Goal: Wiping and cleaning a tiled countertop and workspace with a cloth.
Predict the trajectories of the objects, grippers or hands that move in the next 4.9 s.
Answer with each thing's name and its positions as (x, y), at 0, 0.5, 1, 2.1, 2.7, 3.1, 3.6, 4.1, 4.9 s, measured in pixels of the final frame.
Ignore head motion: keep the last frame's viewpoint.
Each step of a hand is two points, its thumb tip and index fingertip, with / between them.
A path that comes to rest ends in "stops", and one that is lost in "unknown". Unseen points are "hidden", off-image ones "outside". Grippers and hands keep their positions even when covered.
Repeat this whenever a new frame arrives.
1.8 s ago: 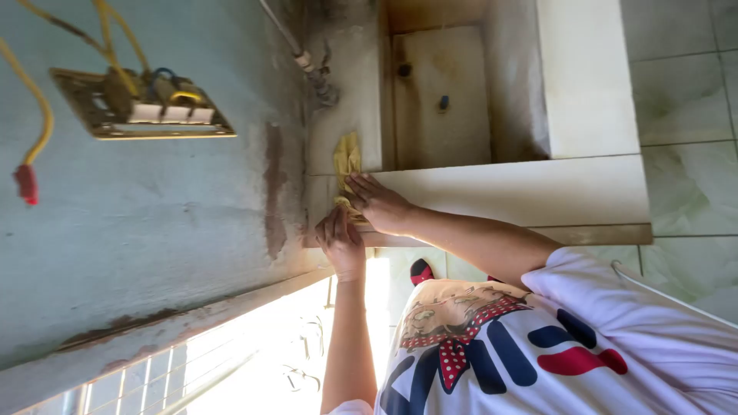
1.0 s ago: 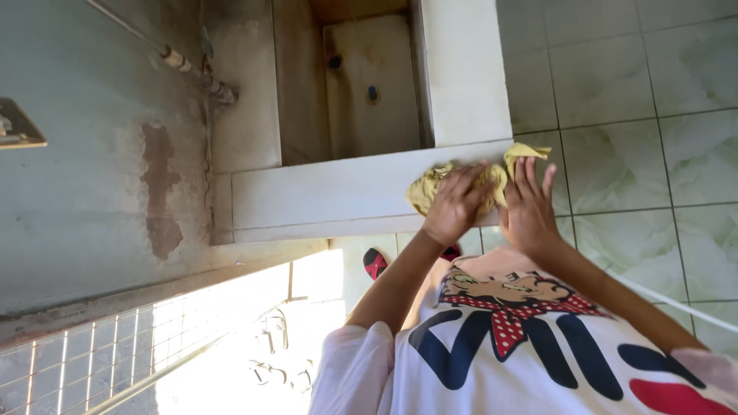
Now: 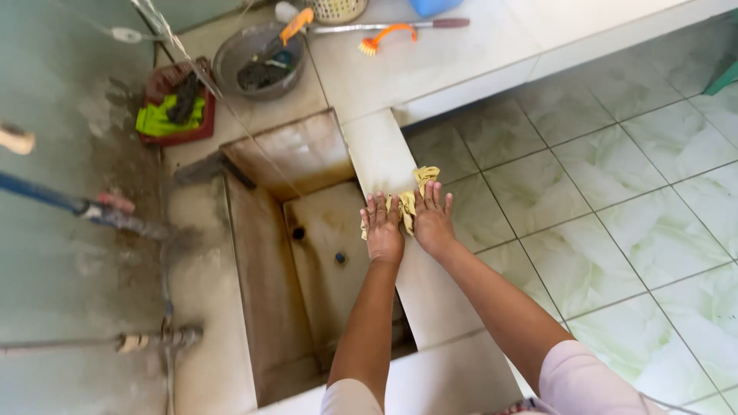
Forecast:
yellow cloth: (406, 205) (405, 221) (408, 259) (364, 119) (404, 97) (403, 62) (346, 73) (327, 104) (351, 115)
small orange scrub brush with curved handle: (387, 32) (387, 32) (387, 32) (387, 32) (387, 32) (387, 27) (323, 46) hidden hidden
left hand: (393, 220)/(394, 196) (387, 238)/(393, 210) (413, 274)/(394, 249) (355, 125)/(348, 109) (402, 103)/(394, 91) (405, 78)/(391, 64) (355, 79)/(344, 79) (345, 115)/(328, 100) (363, 139)/(359, 118)
right hand: (417, 217)/(420, 188) (426, 233)/(425, 206) (424, 281)/(429, 252) (376, 124)/(371, 108) (423, 97)/(411, 83) (414, 57)/(406, 51) (357, 66)/(345, 62) (351, 111)/(333, 96) (378, 114)/(360, 109)

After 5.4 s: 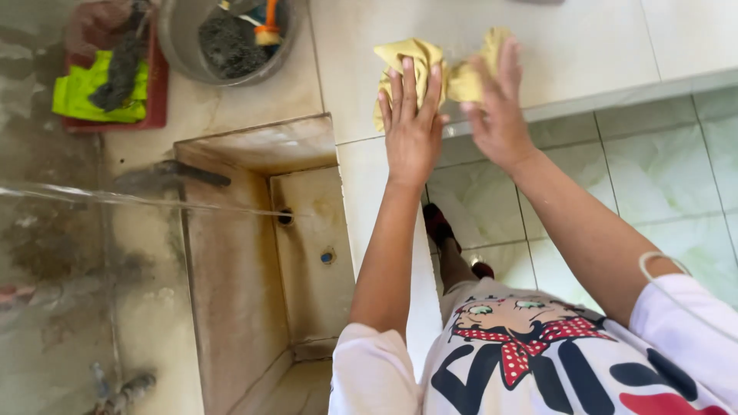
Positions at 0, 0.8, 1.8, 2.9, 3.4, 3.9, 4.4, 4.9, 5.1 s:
yellow cloth: (444, 78) (463, 13) (549, 64) (570, 40) outside (605, 16) (565, 26) outside (555, 19)
long metal-handled brush with maroon grip: outside outside outside outside outside outside (394, 12) stops
left hand: (431, 117)/(436, 71) (457, 38)/outside (545, 39)/(530, 10) (568, 58)/(576, 28) (608, 2)/outside (589, 51)/(593, 23) (550, 58)/(551, 29) (554, 18)/outside (535, 57)/(539, 30)
right hand: (467, 99)/(475, 59) (472, 37)/(467, 11) unknown

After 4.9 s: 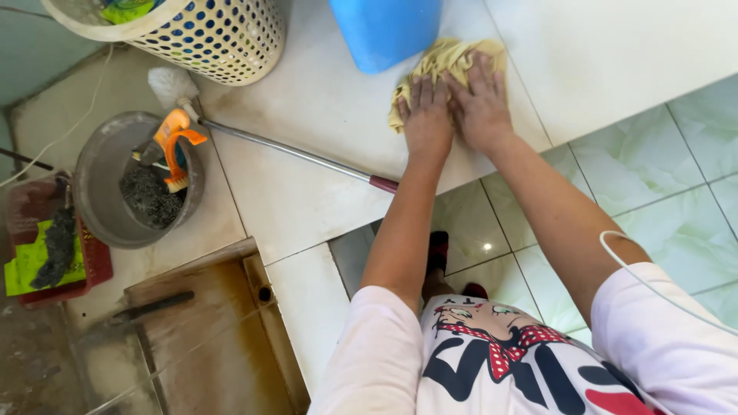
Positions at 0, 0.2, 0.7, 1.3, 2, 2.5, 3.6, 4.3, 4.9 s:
yellow cloth: (445, 71) (438, 113) (414, 145) (418, 99) (518, 93) (474, 21) (412, 171) (328, 104) (381, 152)
long metal-handled brush with maroon grip: (286, 149) (286, 149) (266, 175) (288, 162) (262, 156) (262, 156) (270, 189) (245, 126) (241, 155)
left hand: (443, 102)/(438, 76) (433, 149)/(428, 123) (415, 177)/(401, 155) (417, 129)/(410, 108) (515, 115)/(518, 88) (521, 21)/(527, 14) (418, 198)/(409, 166) (323, 102)/(321, 89) (406, 165)/(400, 160)
right hand: (452, 104)/(444, 71) (444, 150)/(433, 121) (418, 172)/(403, 147) (425, 127)/(415, 104) (529, 114)/(526, 93) (532, 25)/(534, 8) (437, 199)/(423, 168) (345, 103)/(325, 86) (405, 160)/(392, 151)

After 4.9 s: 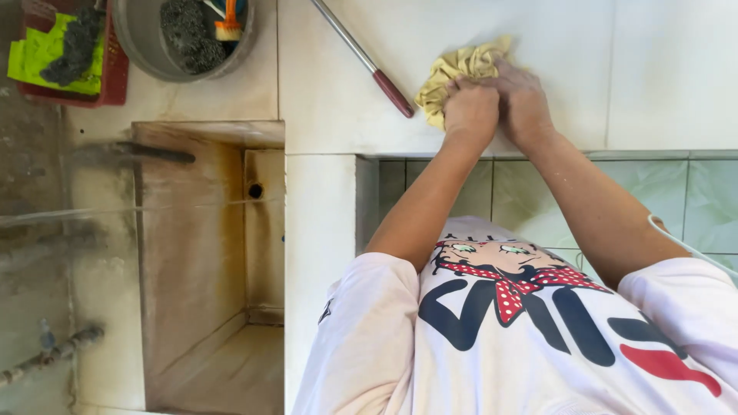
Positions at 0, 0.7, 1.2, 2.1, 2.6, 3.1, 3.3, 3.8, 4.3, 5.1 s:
yellow cloth: (461, 75) (467, 175) (345, 103) (320, 9) (480, 122) (592, 114) (566, 127) (399, 129) (332, 198) (328, 350)
left hand: (479, 101)/(474, 92) (442, 197)/(451, 174) (361, 136)/(343, 105) (334, 54)/(334, 29) (493, 148)/(504, 131) (580, 152)/(594, 140) (538, 157)/(546, 149) (369, 164)/(376, 155) (318, 215)/(326, 207) (316, 351)/(320, 346)
right hand: (488, 95)/(478, 79) (492, 180)/(466, 163) (369, 133)/(342, 110) (354, 32)/(344, 25) (528, 138)/(520, 132) (615, 143)/(612, 131) (566, 147)/(562, 134) (409, 147)/(401, 139) (337, 219)/(327, 212) (337, 375)/(323, 369)

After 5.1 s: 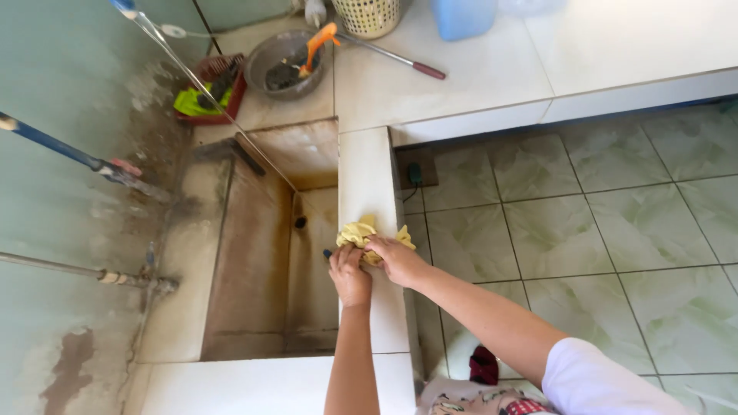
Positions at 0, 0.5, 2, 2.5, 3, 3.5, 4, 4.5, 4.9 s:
yellow cloth: (369, 240) (358, 289) (351, 251) (393, 136) (486, 69) (490, 60) (488, 85) (482, 77) (482, 69)
left hand: (356, 260)/(361, 248) (341, 312)/(352, 302) (345, 261)/(346, 240) (385, 151)/(391, 132) (489, 88)/(490, 63) (485, 72)/(491, 53) (484, 101)/(489, 85) (482, 86)/(486, 72) (480, 81)/(485, 67)
right hand: (378, 261)/(366, 246) (374, 308)/(360, 303) (371, 258)/(354, 251) (407, 142)/(397, 141) (494, 91)/(490, 78) (496, 77)/(489, 64) (501, 100)/(492, 96) (495, 87)/(486, 81) (495, 75)/(485, 68)

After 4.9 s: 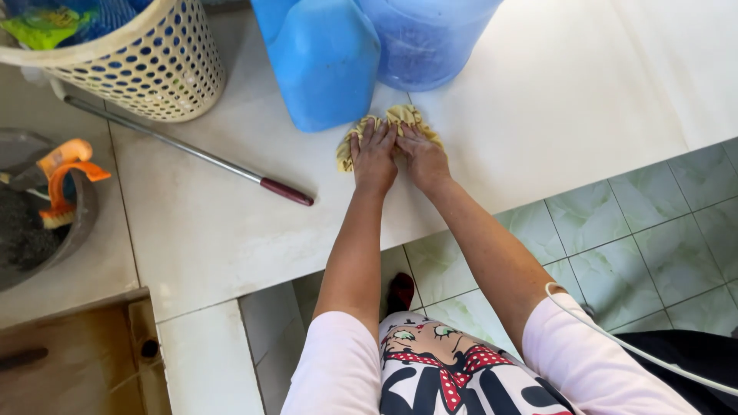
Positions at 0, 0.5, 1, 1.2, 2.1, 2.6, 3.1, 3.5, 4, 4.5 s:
yellow cloth: (390, 131) (404, 177) (408, 139) (399, 160) (407, 165) (411, 134) (400, 142) (384, 189) (379, 198) (378, 139)
left hand: (388, 149)/(393, 124) (401, 205)/(409, 177) (400, 161)/(408, 135) (392, 186)/(401, 160) (396, 187)/(404, 159) (403, 153)/(410, 125) (384, 165)/(396, 141) (370, 215)/(378, 193) (368, 220)/(373, 195) (371, 156)/(375, 130)
right hand: (411, 148)/(395, 133) (427, 206)/(411, 189) (417, 172)/(407, 147) (420, 192)/(403, 173) (416, 191)/(402, 170) (408, 166)/(410, 136) (406, 176)/(397, 156) (390, 219)/(383, 207) (381, 225)/(373, 207) (384, 164)/(376, 139)

